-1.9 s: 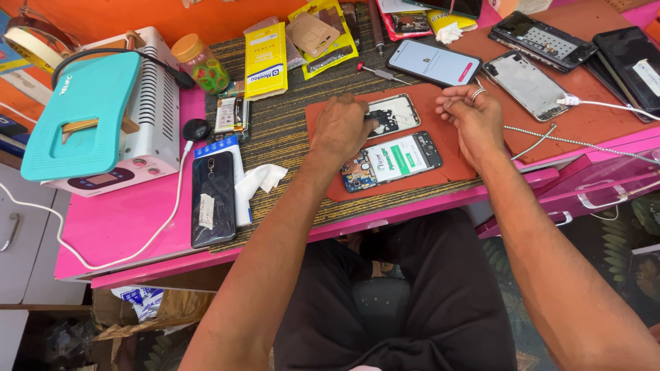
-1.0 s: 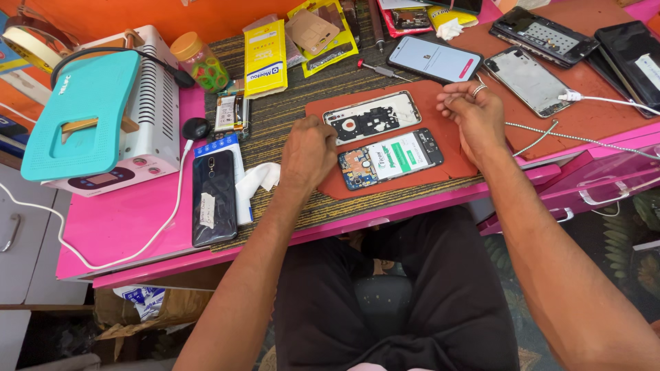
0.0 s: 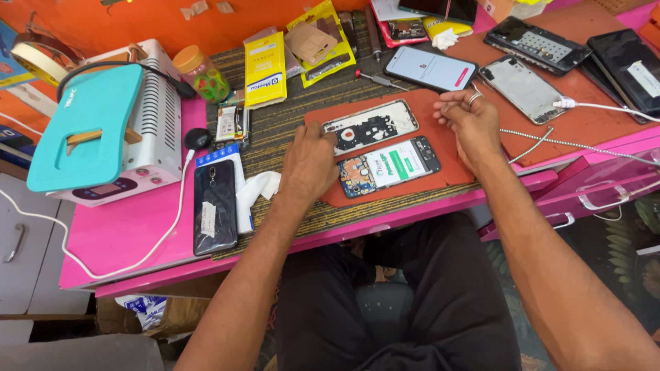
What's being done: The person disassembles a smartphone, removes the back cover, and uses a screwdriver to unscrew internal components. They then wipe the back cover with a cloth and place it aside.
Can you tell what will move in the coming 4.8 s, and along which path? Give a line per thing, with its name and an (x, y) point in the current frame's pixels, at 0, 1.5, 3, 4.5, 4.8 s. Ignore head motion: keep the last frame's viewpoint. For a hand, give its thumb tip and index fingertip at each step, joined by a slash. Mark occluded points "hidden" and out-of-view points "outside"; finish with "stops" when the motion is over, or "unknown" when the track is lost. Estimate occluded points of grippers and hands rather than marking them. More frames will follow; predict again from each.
opened phone with green-and-white battery: (389, 167) (389, 167) (388, 167) (375, 123) (376, 124)
left hand: (325, 162)/(333, 144) (347, 178)/(357, 145) (355, 164)/(376, 140) (377, 142)/(367, 99) (375, 151)/(364, 88)

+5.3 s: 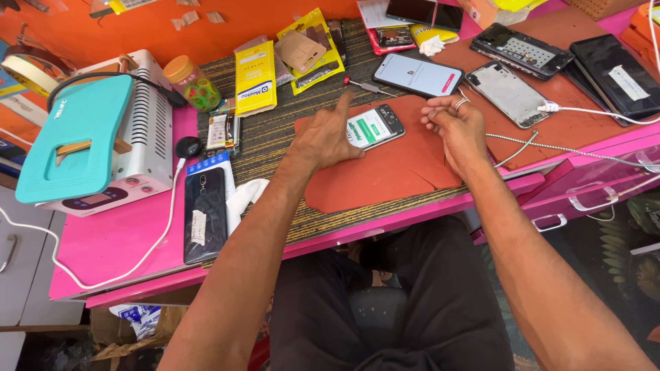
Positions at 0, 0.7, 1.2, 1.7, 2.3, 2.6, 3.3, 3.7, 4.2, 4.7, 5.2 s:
opened phone with green-and-white battery: (363, 130) (356, 136) (317, 133) (255, 133) (260, 137) stops
dark blue phone with white sticker: (205, 215) (205, 215) (205, 215) (205, 215) (205, 215) (205, 215) (205, 215) (205, 215) (232, 215) (270, 140) (358, 160)
crumpled white tissue: (245, 196) (245, 196) (245, 196) (245, 196) (245, 196) (245, 196) (245, 196) (231, 207) (260, 194) stops
left hand: (360, 157)/(348, 94) (334, 169)/(320, 100) (307, 161)/(278, 105) (272, 153)/(225, 125) (305, 133)/(305, 133) (316, 134)/(314, 131) (254, 168)/(220, 150) (223, 216)/(173, 202) (253, 212)/(194, 182) (258, 124)/(249, 115) (344, 167)/(317, 150)

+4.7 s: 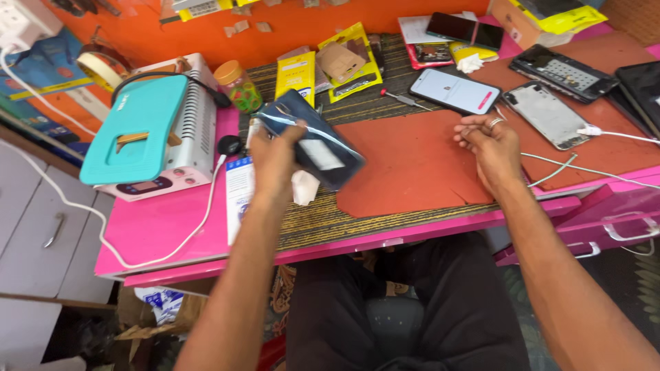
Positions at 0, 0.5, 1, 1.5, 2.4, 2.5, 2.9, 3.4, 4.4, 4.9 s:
dark blue phone with white sticker: (310, 140) (392, 166) (398, 173) (399, 173) (398, 174) (398, 174) (398, 174) (399, 173) (394, 174) (394, 176)
left hand: (301, 125)/(293, 116) (377, 172)/(351, 154) (409, 195)/(400, 156) (408, 196)/(402, 155) (387, 201)/(371, 159) (385, 201)/(370, 158) (381, 202)/(374, 168) (390, 208)/(382, 158) (394, 200)/(374, 158) (394, 201)/(374, 160)

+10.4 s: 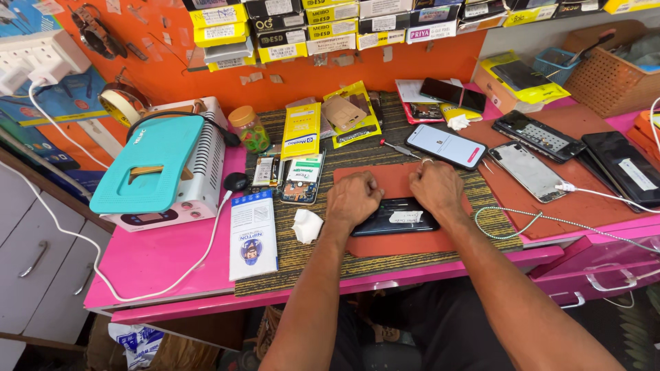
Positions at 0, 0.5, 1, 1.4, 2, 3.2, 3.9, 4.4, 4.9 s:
dark screen protector sheet: hidden hidden hidden hidden hidden (192, 350) (207, 312) (348, 161) (378, 161)
left hand: (381, 192)/(372, 189) (378, 193)/(371, 190) (377, 195)/(370, 192) (376, 194)/(370, 192) (372, 191)/(371, 192) (369, 191)/(370, 191) (240, 280)/(251, 247) (334, 184)/(333, 186) (361, 179)/(356, 157)

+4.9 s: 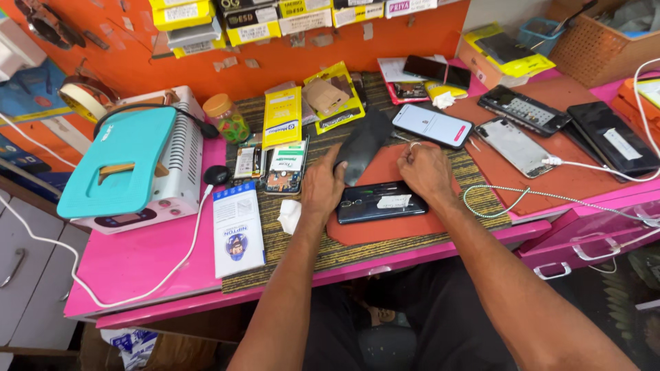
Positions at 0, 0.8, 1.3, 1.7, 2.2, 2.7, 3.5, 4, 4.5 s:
right hand: (403, 158)/(409, 158) (403, 158)/(406, 157) (403, 157)/(408, 156) (414, 147)/(442, 104) (428, 145)/(445, 105) (430, 145)/(434, 96) (381, 231)/(377, 209) (449, 117)/(443, 114) (447, 149)/(474, 134)

